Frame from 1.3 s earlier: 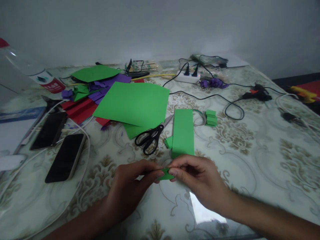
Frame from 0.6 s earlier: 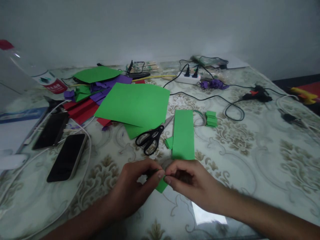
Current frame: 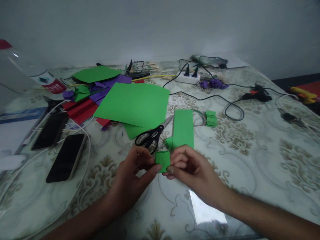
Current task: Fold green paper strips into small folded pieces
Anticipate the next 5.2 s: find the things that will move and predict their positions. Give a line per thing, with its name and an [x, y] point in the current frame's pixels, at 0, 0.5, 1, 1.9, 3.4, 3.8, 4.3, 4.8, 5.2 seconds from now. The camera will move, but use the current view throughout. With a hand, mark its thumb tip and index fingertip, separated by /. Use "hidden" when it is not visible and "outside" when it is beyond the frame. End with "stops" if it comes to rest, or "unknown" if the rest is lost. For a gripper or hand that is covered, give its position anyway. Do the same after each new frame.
small pleated green paper strip: [163, 161] [164, 160] [165, 166] [165, 165] [167, 166] [169, 167] [167, 168] stops
left hand: [157, 165]/[148, 160] [157, 169]/[160, 168] [154, 169]/[160, 175] [159, 169]/[160, 169] [159, 171]/[157, 163] [159, 170]/[161, 176] [160, 170]/[160, 177] [159, 169]/[159, 176] [161, 172]/[159, 179]
right hand: [167, 170]/[172, 160] [169, 167]/[171, 165] [171, 167]/[170, 169] [168, 173]/[167, 168] [168, 174]/[179, 162] [169, 171]/[179, 163] [169, 166]/[176, 165] [164, 175]/[171, 175] [165, 177]/[169, 177]

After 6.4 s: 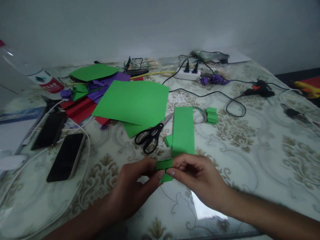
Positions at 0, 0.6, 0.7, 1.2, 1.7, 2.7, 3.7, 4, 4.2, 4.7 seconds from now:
left hand: [161, 171]/[158, 180] [160, 168]/[160, 176] [160, 168]/[159, 177] [159, 172]/[161, 177] [159, 171]/[160, 176] [157, 169]/[161, 167] [161, 170]/[158, 173] [160, 172]/[157, 172] [160, 172]/[157, 159] [161, 171]/[158, 163]
right hand: [164, 174]/[170, 174] [166, 169]/[172, 174] [165, 170]/[172, 175] [167, 170]/[174, 180] [168, 170]/[177, 180] [171, 166]/[170, 169] [164, 178]/[170, 178] [167, 172]/[170, 154] [168, 172]/[168, 163] [167, 173]/[169, 167]

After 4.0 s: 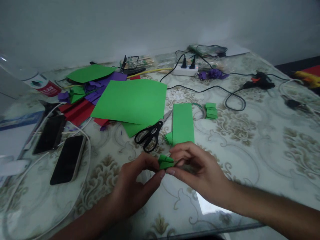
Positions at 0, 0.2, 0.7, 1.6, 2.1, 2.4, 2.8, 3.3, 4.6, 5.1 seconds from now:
small pleated green paper strip: [166, 162] [166, 164] [166, 166] [168, 166] [167, 166] [166, 166] [166, 170] [165, 162] [163, 160] [162, 155]
left hand: [161, 170]/[158, 170] [161, 170]/[157, 158] [162, 170]/[159, 161] [161, 167]/[162, 165] [161, 167]/[162, 166] [160, 166]/[162, 164] [159, 165]/[165, 158] [155, 163]/[159, 162] [155, 158]/[154, 156] [147, 154]/[147, 151]
right hand: [167, 170]/[170, 152] [168, 170]/[168, 161] [168, 170]/[169, 165] [168, 170]/[166, 162] [168, 169]/[165, 162] [168, 166]/[165, 161] [171, 161]/[164, 155] [169, 164]/[168, 155] [168, 168]/[164, 155] [170, 160]/[170, 152]

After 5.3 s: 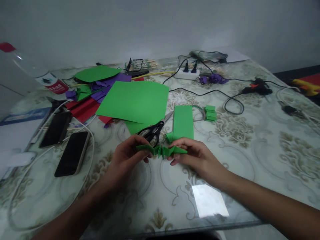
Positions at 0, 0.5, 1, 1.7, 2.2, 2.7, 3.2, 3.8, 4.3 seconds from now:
small pleated green paper strip: [162, 151] [164, 160] [161, 157] [160, 160] [163, 161] [164, 163] [166, 162] [166, 165] [167, 164]
left hand: [149, 150]/[148, 147] [153, 156]/[153, 156] [150, 157]/[152, 156] [152, 160]/[161, 163] [158, 161]/[159, 157] [161, 160]/[163, 152] [159, 164]/[161, 161] [159, 163]/[160, 165] [161, 165]/[161, 166]
right hand: [172, 158]/[170, 149] [172, 152]/[161, 151] [172, 147]/[168, 144] [166, 167]/[160, 157] [170, 161]/[163, 157] [170, 160]/[163, 158] [167, 165]/[165, 157] [169, 165]/[167, 162] [169, 163]/[167, 160]

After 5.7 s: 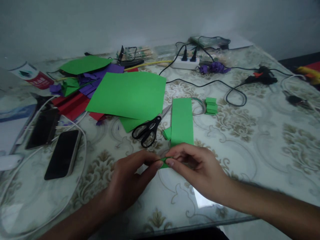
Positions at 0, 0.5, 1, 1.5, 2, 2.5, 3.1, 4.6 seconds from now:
left hand: [159, 161]/[160, 164] [158, 162]/[160, 164] [158, 164]/[160, 166] [158, 164]/[160, 166] [157, 165]/[160, 168] [157, 165]/[160, 168] [155, 164]/[157, 167] [152, 156]/[154, 160]
right hand: [166, 161]/[165, 158] [166, 163]/[165, 161] [165, 164]/[164, 165] [167, 163]/[165, 164] [167, 164]/[165, 167] [166, 167]/[164, 167] [170, 162]/[169, 166] [168, 157]/[168, 160]

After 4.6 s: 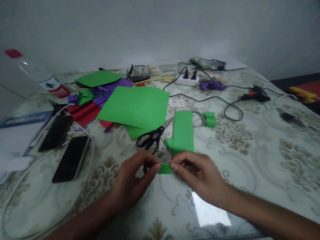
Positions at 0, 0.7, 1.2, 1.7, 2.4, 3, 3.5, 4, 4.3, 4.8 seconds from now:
small pleated green paper strip: [165, 169] [168, 169] [166, 168] [167, 161] [177, 151] [198, 135] [200, 127] [195, 129] [190, 132] [189, 135]
black-handled scissors: [157, 133] [157, 133] [157, 133] [157, 133] [156, 134] [158, 134] [158, 155] [162, 158] [164, 160] [166, 159]
left hand: [156, 164]/[157, 167] [160, 165]/[159, 167] [155, 159]/[157, 161] [153, 152]/[156, 152] [152, 146]/[150, 140] [154, 154]/[154, 150] [156, 169]/[152, 171] unknown
right hand: [171, 165]/[170, 168] [170, 175]/[176, 168] [171, 168]/[166, 160] [172, 163]/[170, 157] [179, 150]/[176, 148] [192, 134]/[193, 127] [199, 127]/[202, 122] [196, 129]/[202, 125] [192, 133]/[196, 128] [191, 136]/[197, 132]

